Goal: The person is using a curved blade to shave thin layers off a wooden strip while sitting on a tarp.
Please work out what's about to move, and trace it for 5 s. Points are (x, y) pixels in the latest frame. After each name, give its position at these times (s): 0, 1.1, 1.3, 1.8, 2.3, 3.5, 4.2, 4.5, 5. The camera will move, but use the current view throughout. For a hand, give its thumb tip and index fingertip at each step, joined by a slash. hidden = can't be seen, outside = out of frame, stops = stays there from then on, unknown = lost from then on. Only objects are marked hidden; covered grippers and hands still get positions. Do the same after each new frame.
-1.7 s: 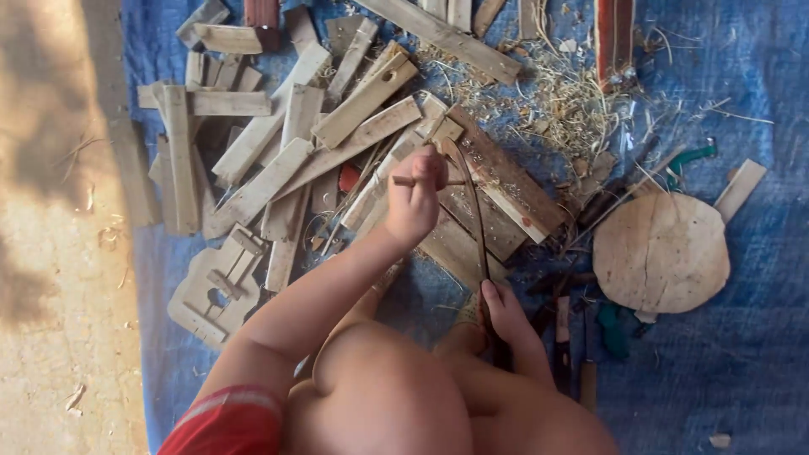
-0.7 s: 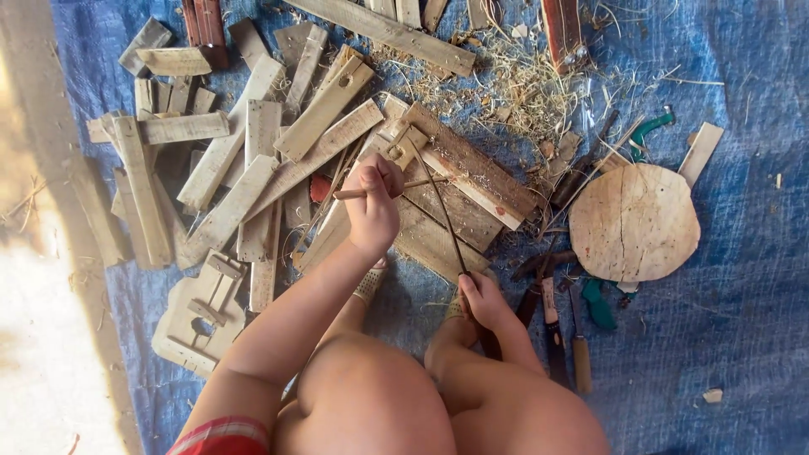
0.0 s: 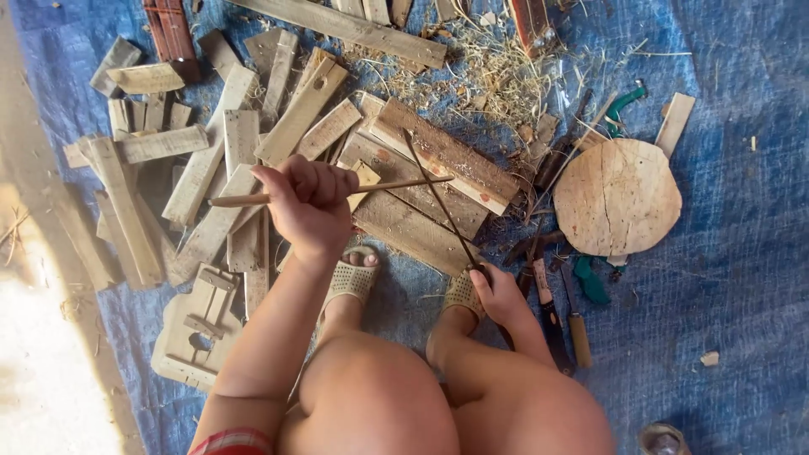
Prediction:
curved dark blade with long handle: (471, 260) (455, 268) (458, 264) (461, 272) (467, 270) (489, 264) (490, 268) (506, 262) (522, 250)
thin wooden stick: (348, 190) (379, 181) (378, 178) (396, 183) (393, 209) (386, 228) (388, 230) (363, 234) (349, 232)
left hand: (244, 166)/(300, 198) (338, 155)/(357, 189) (335, 148)/(354, 184) (382, 162)/(382, 196) (391, 198)/(380, 225) (377, 226)/(386, 259) (351, 231)/(374, 253) (331, 234)/(356, 254) (323, 231)/(347, 251)
right hand: (474, 264)/(473, 275) (461, 273)/(458, 299) (464, 268)/(461, 289) (466, 279)/(465, 302) (468, 274)/(470, 307) (481, 271)/(487, 266) (485, 271)/(493, 265) (499, 259)/(509, 257) (513, 255)/(524, 249)

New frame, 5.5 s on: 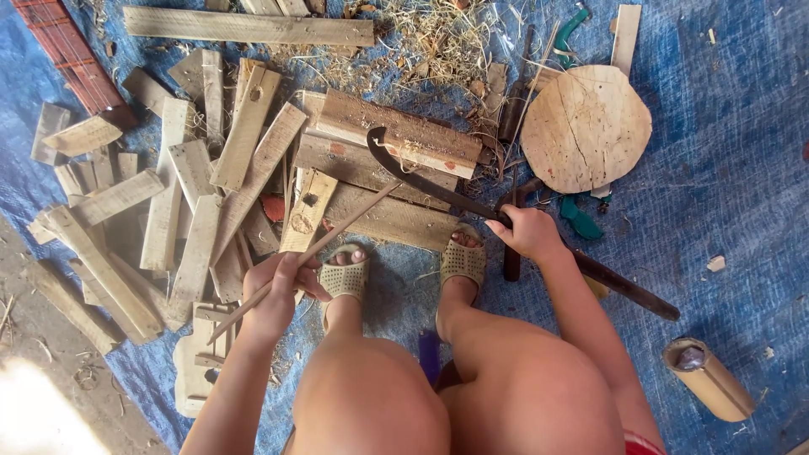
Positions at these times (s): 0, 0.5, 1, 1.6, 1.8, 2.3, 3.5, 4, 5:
curved dark blade with long handle: (499, 216) (489, 236) (481, 234) (534, 229) (519, 228) (452, 253) (458, 247) (457, 239) (458, 239)
thin wooden stick: (312, 252) (303, 245) (312, 250) (286, 234) (298, 223) (343, 222) (351, 186) (349, 186) (201, 224)
left hand: (288, 257)/(316, 269) (264, 259)/(298, 265) (269, 269)/(306, 272) (254, 251)/(285, 254) (290, 230)/(310, 246) (337, 229)/(343, 239) (328, 234)/(309, 238) (317, 203)/(306, 236) outside/(61, 332)
right hand: (492, 221)/(504, 214) (492, 249)/(498, 236) (472, 241)/(487, 236) (536, 216)/(535, 237) (512, 229)/(512, 253) (456, 259)/(457, 255) (458, 250)/(454, 255) (454, 247)/(460, 272) (459, 247)/(460, 239)

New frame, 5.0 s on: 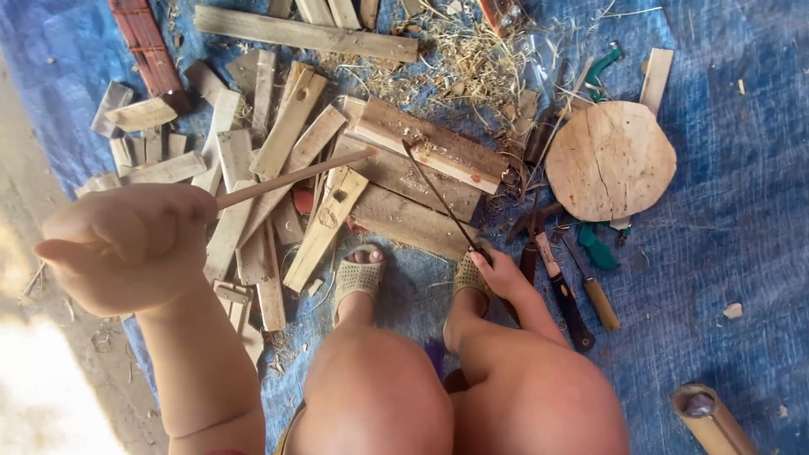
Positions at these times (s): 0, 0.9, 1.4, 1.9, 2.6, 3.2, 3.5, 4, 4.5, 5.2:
thin wooden stick: (259, 190) (239, 161) (315, 207) (312, 188) (327, 167) (327, 167) (314, 170) (310, 191) (298, 176) (308, 186)
wooden slat with a hole and carved circle: (326, 227) (326, 227) (326, 227) (326, 227) (326, 227) (340, 224) (317, 239) (303, 258) (317, 263) (330, 250)
thin wooden stick: hidden (293, 178) (293, 178) (293, 178) (293, 178) (293, 178) (292, 172) (296, 189) (296, 177) (312, 193)
left hand: (27, 250)/(115, 274) (171, 213)/(192, 202) (286, 243)/(292, 244) (284, 246)/(287, 251) (320, 205)/(309, 202) (321, 209)/(313, 207) (301, 212)/(298, 211) (298, 231)/(286, 232) (305, 219)/(293, 224) (333, 262)/(316, 251)
right hand: (474, 255)/(476, 248) (472, 247)/(480, 272) (474, 245)/(478, 266) (473, 245)/(479, 266) (475, 246)/(479, 263) (475, 244)/(480, 263) (477, 243)/(480, 262) (474, 243)/(480, 262) (470, 240)/(476, 262) (481, 243)/(487, 262)

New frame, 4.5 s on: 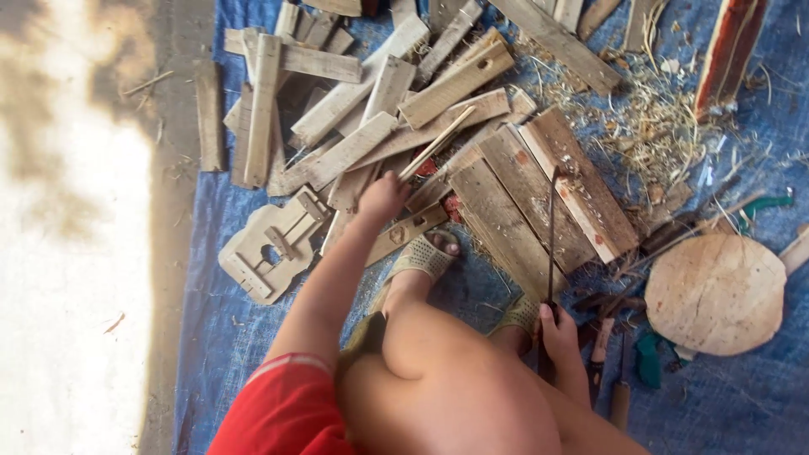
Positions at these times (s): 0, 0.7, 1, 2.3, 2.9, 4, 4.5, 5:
curved dark blade with long handle: (550, 297) (587, 297) (670, 320) outside outside outside stops
thin wooden stick: (427, 152) (431, 172) stops
wooden slat with a hole and carved circle: (394, 236) (409, 231) (409, 225) (584, 238) (598, 221) (580, 224) stops
chisel with dark wooden handle: (588, 337) (588, 337) (588, 337) (588, 337) (588, 337) (588, 337) (595, 332) (639, 325)
thin wooden stick: (431, 153) (433, 183) stops
left hand: (410, 192)/(396, 189) (405, 242)/(395, 223) (412, 232)/(400, 222) (603, 224)/(596, 209) (577, 229)/(596, 198) (540, 259)/(556, 213) stops
right hand: (548, 303)/(537, 324) (556, 311)/(547, 330) (590, 328)/(591, 323) (649, 362)/(646, 376) (645, 382)/(660, 400) (599, 356)/(597, 360) (582, 346)/(589, 348) (662, 373)/(674, 337)

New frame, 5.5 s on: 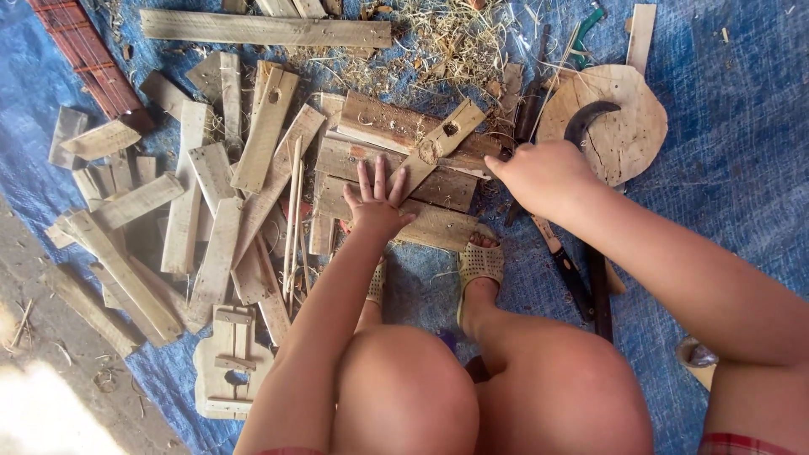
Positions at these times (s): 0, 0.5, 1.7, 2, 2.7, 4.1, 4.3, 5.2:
wooden slat with a hole and carved circle: (421, 161) (420, 158) (419, 156) (418, 154) stops
chisel with dark wooden handle: (493, 164) (484, 140) (481, 168) (476, 160) (469, 158) (466, 150) (462, 164) (470, 149)
right hand: (514, 177)/(494, 156) (500, 150)/(494, 131) (484, 172)/(493, 164) (487, 178)/(483, 156) (482, 172)/(471, 152) (493, 162)/(470, 140) (473, 175)/(474, 162) (495, 154)/(479, 142)

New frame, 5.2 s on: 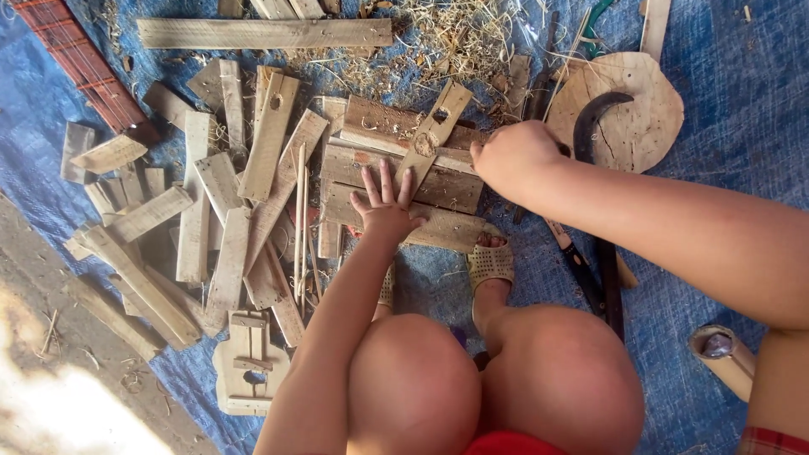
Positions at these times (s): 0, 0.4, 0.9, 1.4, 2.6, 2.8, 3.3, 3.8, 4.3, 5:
chisel with dark wooden handle: (475, 148) (481, 144) (477, 139) (467, 146) (464, 164) (467, 158) (466, 158) (466, 155) (466, 158) (472, 166)
right hand: (502, 156)/(485, 143) (487, 152)/(489, 138) (490, 151)/(501, 149) (491, 153)/(475, 135) (466, 171)/(477, 161) (484, 177)/(472, 148) (470, 158)/(479, 155) (482, 176)/(470, 144) (467, 165)/(474, 164) (485, 187)/(474, 161)

